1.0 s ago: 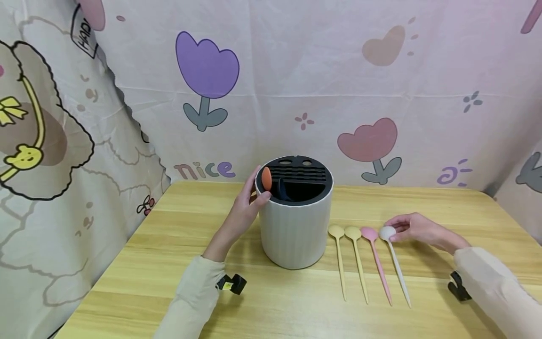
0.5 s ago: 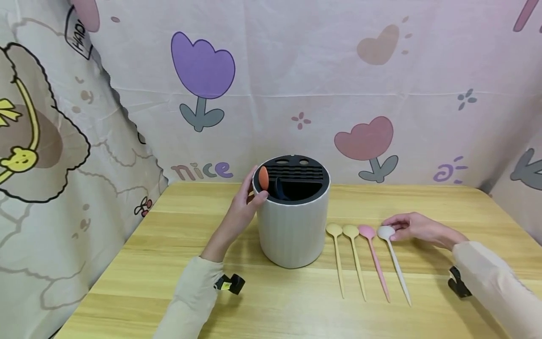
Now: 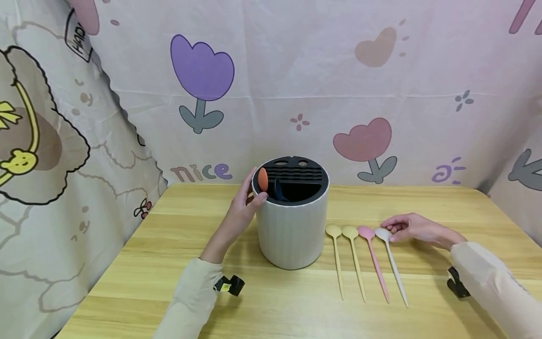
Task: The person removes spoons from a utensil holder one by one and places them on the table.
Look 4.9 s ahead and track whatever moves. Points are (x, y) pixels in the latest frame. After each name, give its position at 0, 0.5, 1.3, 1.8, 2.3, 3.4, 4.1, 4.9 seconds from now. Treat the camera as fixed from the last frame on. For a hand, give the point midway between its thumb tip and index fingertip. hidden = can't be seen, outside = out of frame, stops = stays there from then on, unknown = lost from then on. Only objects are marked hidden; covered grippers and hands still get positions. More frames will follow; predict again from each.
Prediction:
dark blue plastic spoon: (279, 189) (279, 189) (279, 189) (279, 189) (279, 189) (289, 180) (302, 178) (314, 157)
right hand: (384, 235) (384, 226) (346, 199) (316, 193) (280, 188) (288, 177) (303, 178) (318, 142)

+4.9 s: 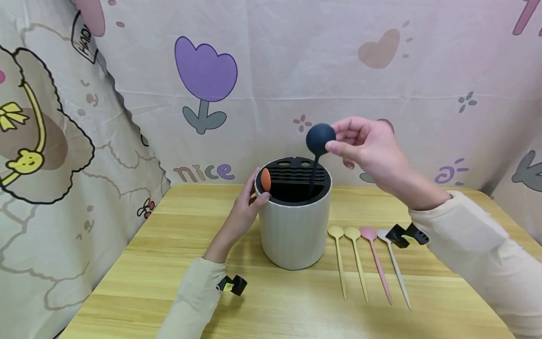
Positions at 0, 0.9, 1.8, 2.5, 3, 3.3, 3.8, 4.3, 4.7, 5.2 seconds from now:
dark blue plastic spoon: (317, 157) (336, 179) (343, 213) (363, 226) (373, 244) (381, 252) (404, 255) (418, 261) (420, 264) (417, 266)
right hand: (321, 142) (338, 150) (344, 189) (354, 197) (364, 215) (368, 223) (392, 227) (404, 235) stops

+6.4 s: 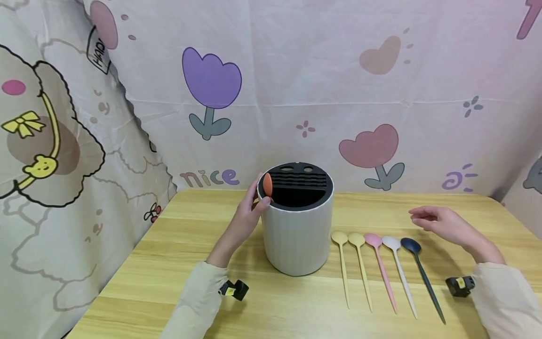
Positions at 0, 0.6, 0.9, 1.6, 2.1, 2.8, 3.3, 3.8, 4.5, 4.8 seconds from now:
orange plastic spoon: (268, 185) (268, 185) (268, 185) (268, 185) (267, 184) (273, 181) (287, 169) (300, 151) (324, 153) (330, 179)
right hand: (409, 219) (379, 205) (366, 204) (301, 186) (260, 180) (266, 180) (282, 151) (299, 125) (323, 110) (326, 142)

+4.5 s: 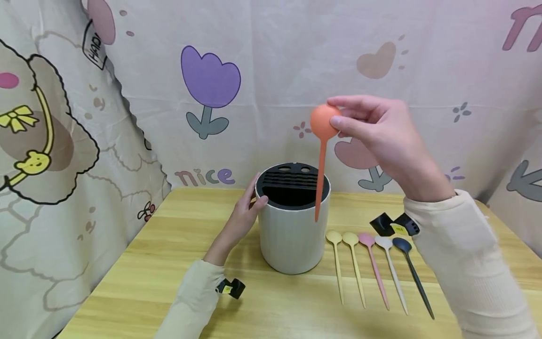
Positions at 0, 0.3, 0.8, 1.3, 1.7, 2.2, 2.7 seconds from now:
orange plastic spoon: (323, 153) (328, 179) (338, 211) (349, 223) (366, 230) (395, 245) (427, 258)
right hand: (324, 112) (325, 143) (326, 181) (337, 197) (355, 200) (386, 217) (416, 227)

